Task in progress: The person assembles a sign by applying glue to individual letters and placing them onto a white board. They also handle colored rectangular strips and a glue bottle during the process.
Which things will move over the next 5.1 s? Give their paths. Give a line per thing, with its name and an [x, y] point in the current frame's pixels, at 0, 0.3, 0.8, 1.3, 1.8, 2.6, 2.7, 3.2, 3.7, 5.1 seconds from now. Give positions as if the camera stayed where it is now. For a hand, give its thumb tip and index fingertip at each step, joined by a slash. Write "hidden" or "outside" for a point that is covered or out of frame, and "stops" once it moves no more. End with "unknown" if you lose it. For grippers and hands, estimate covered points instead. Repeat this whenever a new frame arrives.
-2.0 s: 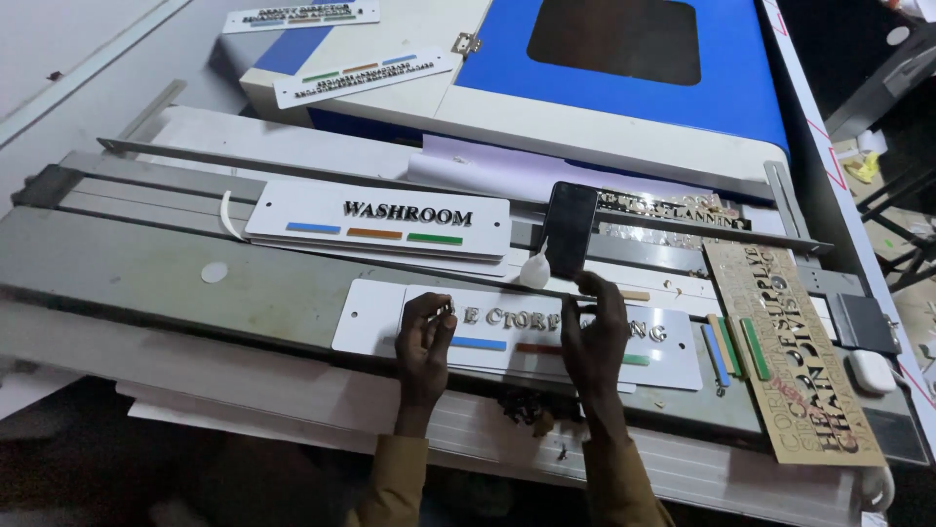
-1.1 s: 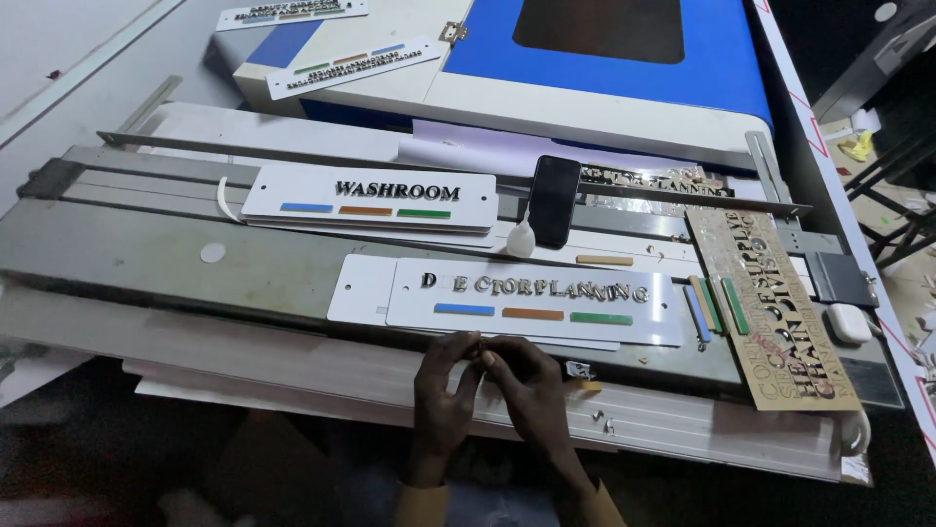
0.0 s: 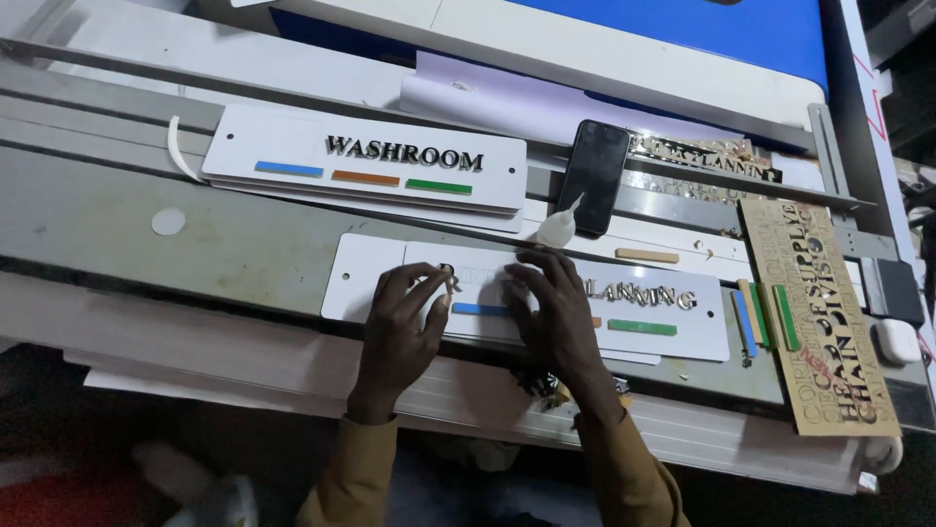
white glue bottle: [556, 230] [556, 230] [569, 249] [554, 263] [544, 267] [540, 267] [540, 267] [539, 266] [541, 264] [547, 263]
metallic letter R: [452, 283] [467, 267] [466, 270] [457, 256] stops
left hand: [444, 296]/[451, 277] [454, 271]/[467, 257] [462, 281]/[464, 261] [454, 267]/[456, 251] [451, 267]/[455, 250] stops
right hand: [507, 290]/[504, 271] [557, 250]/[597, 218] [553, 255]/[566, 214] [543, 262]/[555, 247] [532, 269]/[545, 251] [529, 269]/[542, 253] [531, 268]/[542, 252] [526, 269]/[539, 254] [529, 267]/[542, 250] [534, 263]/[549, 250]

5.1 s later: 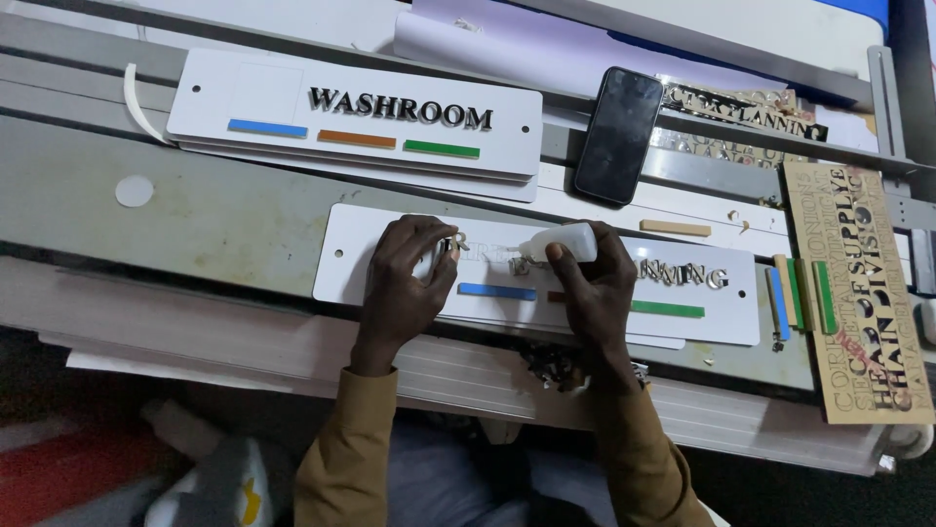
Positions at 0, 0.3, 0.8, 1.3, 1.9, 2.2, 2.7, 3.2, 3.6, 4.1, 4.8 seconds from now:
white glue bottle: [565, 243] [565, 243] [598, 231] [584, 215] [563, 195] stops
metallic letter R: [461, 242] [461, 241] [468, 246] [473, 250] stops
left hand: [451, 252]/[458, 235] [450, 251]/[459, 236] [458, 253]/[468, 235] [464, 258]/[473, 238] [468, 259]/[475, 243] [471, 261]/[478, 245] [470, 262]/[479, 245] [460, 254]/[471, 241] [466, 253]/[472, 241] stops
right hand: [551, 246]/[568, 229] [551, 245]/[567, 227] [588, 237]/[615, 225] [572, 231]/[597, 198] [610, 221]/[637, 195] [502, 267]/[498, 244] [485, 267]/[481, 245] stops

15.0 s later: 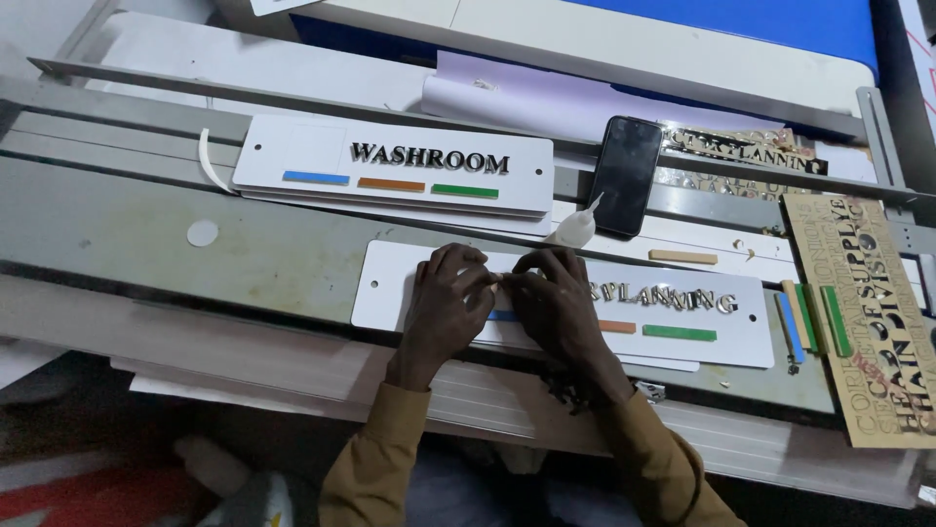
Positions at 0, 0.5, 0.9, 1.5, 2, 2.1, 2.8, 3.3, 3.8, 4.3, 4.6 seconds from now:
right hand: [512, 291]/[504, 283] [516, 292]/[503, 287] [515, 292]/[506, 295] [519, 295]/[511, 297] [518, 298]/[508, 300] [518, 299]/[508, 299] [525, 301]/[507, 287] [524, 304]/[507, 288] [516, 305]/[506, 294] [512, 312]/[503, 295] [507, 322]/[505, 295]

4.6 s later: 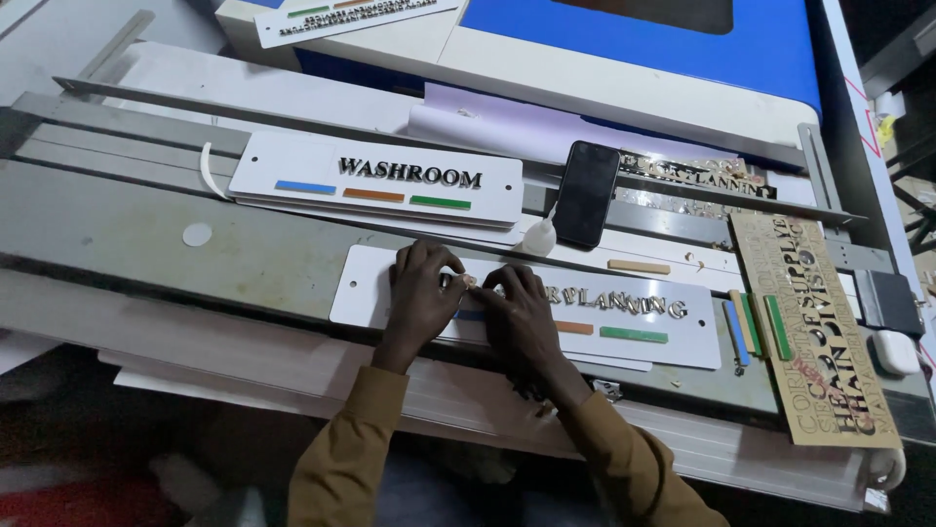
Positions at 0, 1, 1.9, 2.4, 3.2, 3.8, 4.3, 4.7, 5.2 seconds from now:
white glue bottle: [540, 237] [540, 237] [540, 237] [540, 237] [540, 237] [540, 237] [542, 237] [560, 262] [557, 277]
metallic letter E: hidden hidden hidden [504, 297] [500, 295] [468, 284] [450, 268] [457, 247] [450, 250]
left hand: [466, 281]/[460, 274] [470, 277]/[464, 273] [469, 279]/[465, 274] [459, 278]/[462, 275] [500, 300]/[495, 289] [456, 281]/[459, 265] [450, 277]/[447, 262] [459, 260]/[449, 239] [453, 257]/[445, 242]
right hand: [478, 323]/[476, 296] [493, 305]/[477, 284] [489, 301]/[478, 291] [519, 283]/[501, 276] [570, 293]/[563, 286] [566, 274]/[579, 247] [533, 248]/[545, 219] [553, 273]/[573, 250] [551, 277]/[562, 264]

